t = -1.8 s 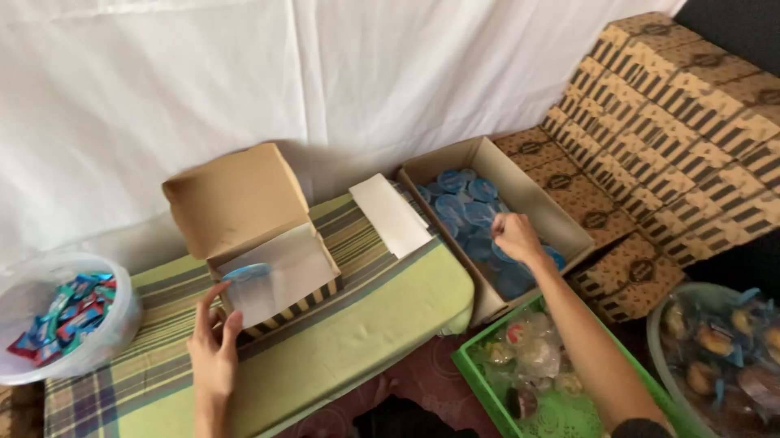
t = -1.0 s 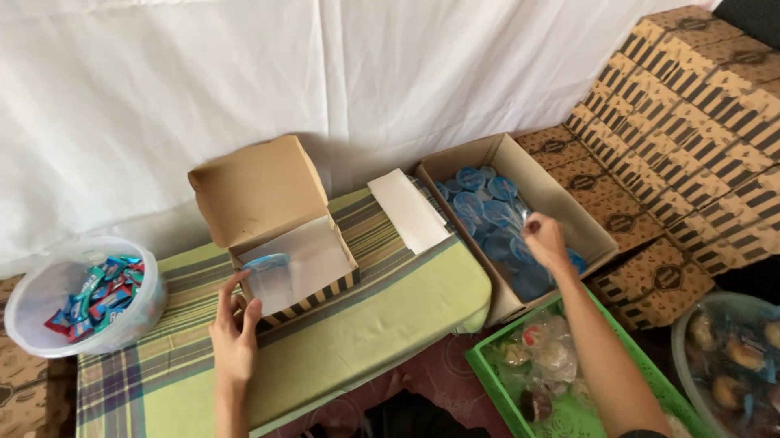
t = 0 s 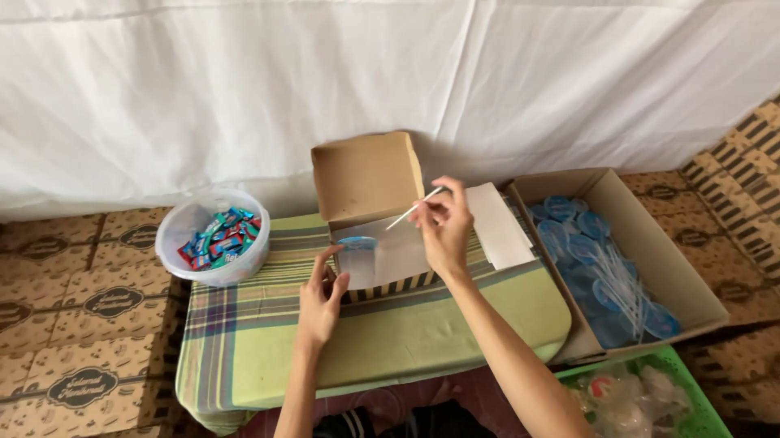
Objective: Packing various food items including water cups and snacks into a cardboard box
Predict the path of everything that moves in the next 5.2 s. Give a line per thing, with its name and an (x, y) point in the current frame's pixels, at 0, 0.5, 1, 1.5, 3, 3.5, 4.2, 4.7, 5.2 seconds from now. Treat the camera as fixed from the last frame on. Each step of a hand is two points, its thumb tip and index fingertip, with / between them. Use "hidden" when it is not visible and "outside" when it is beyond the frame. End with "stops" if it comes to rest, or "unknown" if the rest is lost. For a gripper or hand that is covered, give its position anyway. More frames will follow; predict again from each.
thin wrapped drinking straw: (414, 208) (382, 223) (384, 227) hidden hidden hidden hidden hidden hidden
dark chocolate cake in clear wrapper: outside outside outside outside outside outside (564, 322) (466, 288) (470, 290)
pale round cake in clear wrapper: (624, 408) (624, 408) (624, 408) (624, 408) (642, 381) (657, 387) stops
left hand: (343, 275)/(341, 248) (341, 276)/(340, 249) (341, 277)/(341, 249) (340, 276)/(340, 248) (320, 277)/(322, 247) (324, 276)/(326, 247) (335, 265)/(311, 238) (456, 285)/(446, 272) (459, 286)/(450, 276)
right hand: (419, 202)/(432, 181) (383, 223)/(377, 220) (402, 224)/(387, 210) (427, 227)/(415, 226) (673, 386)/(676, 377) (585, 436)/(614, 427) (580, 332)/(602, 290) (473, 297)/(483, 267) (460, 313)/(477, 270)

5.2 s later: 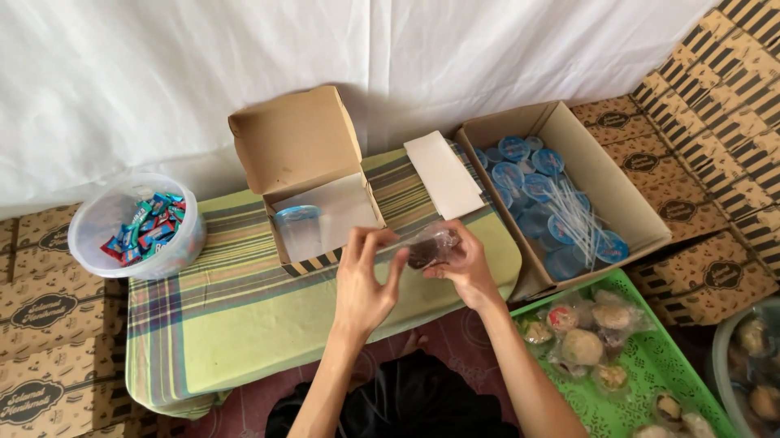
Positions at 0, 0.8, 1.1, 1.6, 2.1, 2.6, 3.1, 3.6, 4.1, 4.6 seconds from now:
dark chocolate cake in clear wrapper: (428, 251) (416, 251) (414, 252) (424, 246) (426, 243) (435, 243) (433, 244) (414, 264) stops
left hand: (408, 251)/(398, 242) (406, 232)/(403, 234) (396, 229)/(398, 231) (420, 229)/(407, 221) (402, 242)/(401, 229) (429, 260)/(401, 225) (402, 260)/(391, 239) (397, 263)/(396, 262) (388, 262)/(393, 259) (390, 267)/(393, 267)
right hand: (417, 276)/(430, 230) (430, 249)/(433, 242) (435, 239)/(436, 246) (433, 260)/(447, 225) (441, 256)/(456, 233) (440, 264)/(445, 225) (430, 267)/(438, 222) (419, 274)/(422, 242) (441, 252)/(443, 261) (447, 256)/(439, 255)

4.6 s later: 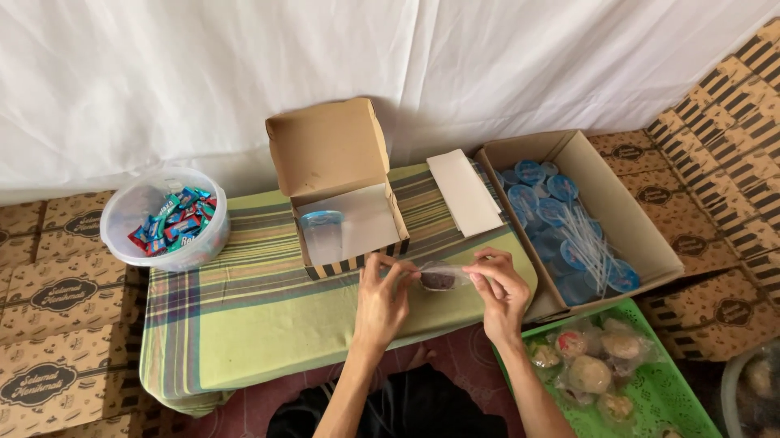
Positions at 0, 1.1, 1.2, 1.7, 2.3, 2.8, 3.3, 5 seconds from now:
dark chocolate cake in clear wrapper: (439, 279) (436, 277) (434, 274) (364, 235) (373, 240) (375, 242) (377, 248) (377, 248)
left hand: (414, 275)/(417, 275) (410, 266)/(415, 273) (409, 265)/(413, 272) (344, 215)/(342, 221) (349, 227)/(343, 235) (367, 235)/(371, 223) (368, 242)/(373, 222) unknown
right hand: (470, 270)/(463, 268) (459, 264)/(459, 275) (458, 260)/(458, 272) (387, 204)/(393, 214) (388, 223)/(396, 229) (396, 223)/(392, 220) (518, 221)/(519, 212) (719, 373)/(756, 372)

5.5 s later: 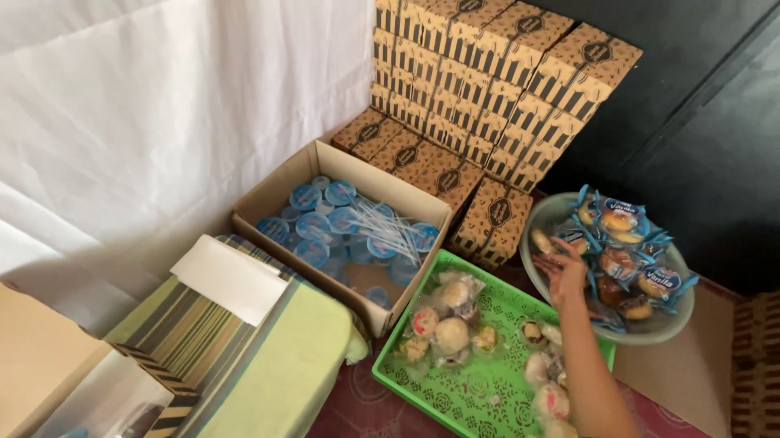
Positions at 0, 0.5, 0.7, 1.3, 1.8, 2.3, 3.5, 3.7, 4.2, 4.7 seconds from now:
golden bun in clear printed wrapper: (544, 242) (499, 244) (421, 273) (260, 363) (247, 375) (253, 370) (247, 366) (238, 371) (238, 376) (250, 369)
right hand: (550, 252)/(555, 236) (517, 247)/(525, 246) (433, 270)/(452, 278) (265, 361)/(285, 345) (254, 420)/(226, 368) (242, 428)/(222, 367) (260, 371)/(214, 347) (247, 376)/(208, 350) (236, 376)/(209, 344) (232, 344)/(208, 324)

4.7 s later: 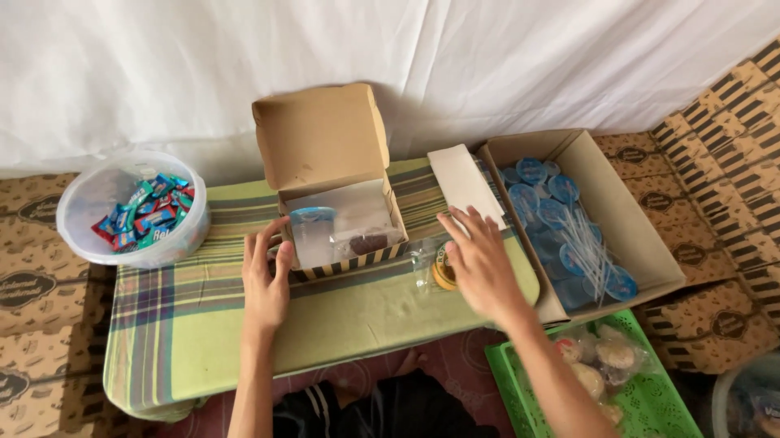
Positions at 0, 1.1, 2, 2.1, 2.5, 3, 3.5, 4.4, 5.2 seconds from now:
golden bun in clear printed wrapper: (444, 266) (465, 223) (351, 186) (355, 193) (354, 212) (356, 215) (356, 215) (343, 216) (324, 240)
left hand: (287, 243)/(289, 219) (286, 241)/(290, 219) (300, 254)/(310, 231) (302, 250)/(310, 234) (304, 250)/(306, 239) (301, 251)/(306, 235) (299, 251)/(308, 234) (299, 249)/(302, 239) (288, 255)/(301, 234)
right hand: (449, 239)/(436, 212) (473, 218)/(467, 180) (358, 178)/(338, 123) (362, 197)/(337, 173) (360, 205)/(331, 186) (364, 201)/(335, 176) (419, 200)/(384, 194) (351, 216)/(330, 205) (395, 193)/(380, 187)

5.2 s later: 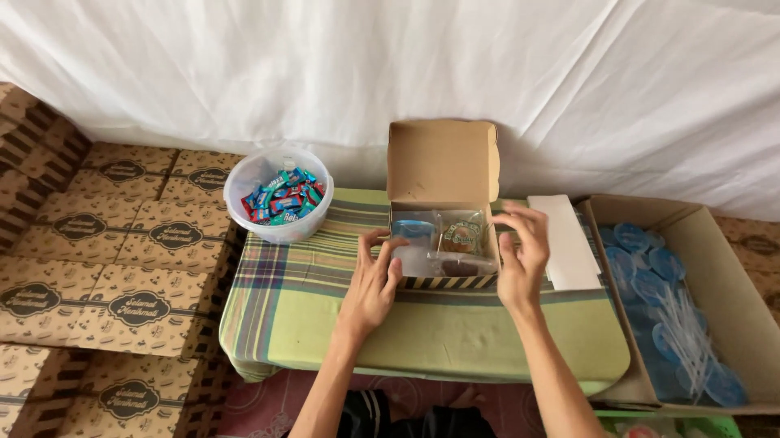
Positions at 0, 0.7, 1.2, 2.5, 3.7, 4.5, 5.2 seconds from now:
striped cardboard snack box with hinged lid: (442, 224) (448, 236) (447, 246) (442, 234) (448, 250) (437, 234) (437, 230)
left hand: (397, 258)/(408, 243) (394, 293)/(411, 266) (394, 300)/(405, 267) (402, 197)/(413, 167) (404, 242)/(406, 210) (392, 201)/(398, 184) (305, 195)/(295, 182)
right hand: (504, 226)/(489, 217) (469, 278)/(473, 254) (469, 286)/(475, 260) (477, 269)/(468, 252) (479, 301)/(468, 277) (476, 276)/(467, 263) (474, 269)/(468, 263)

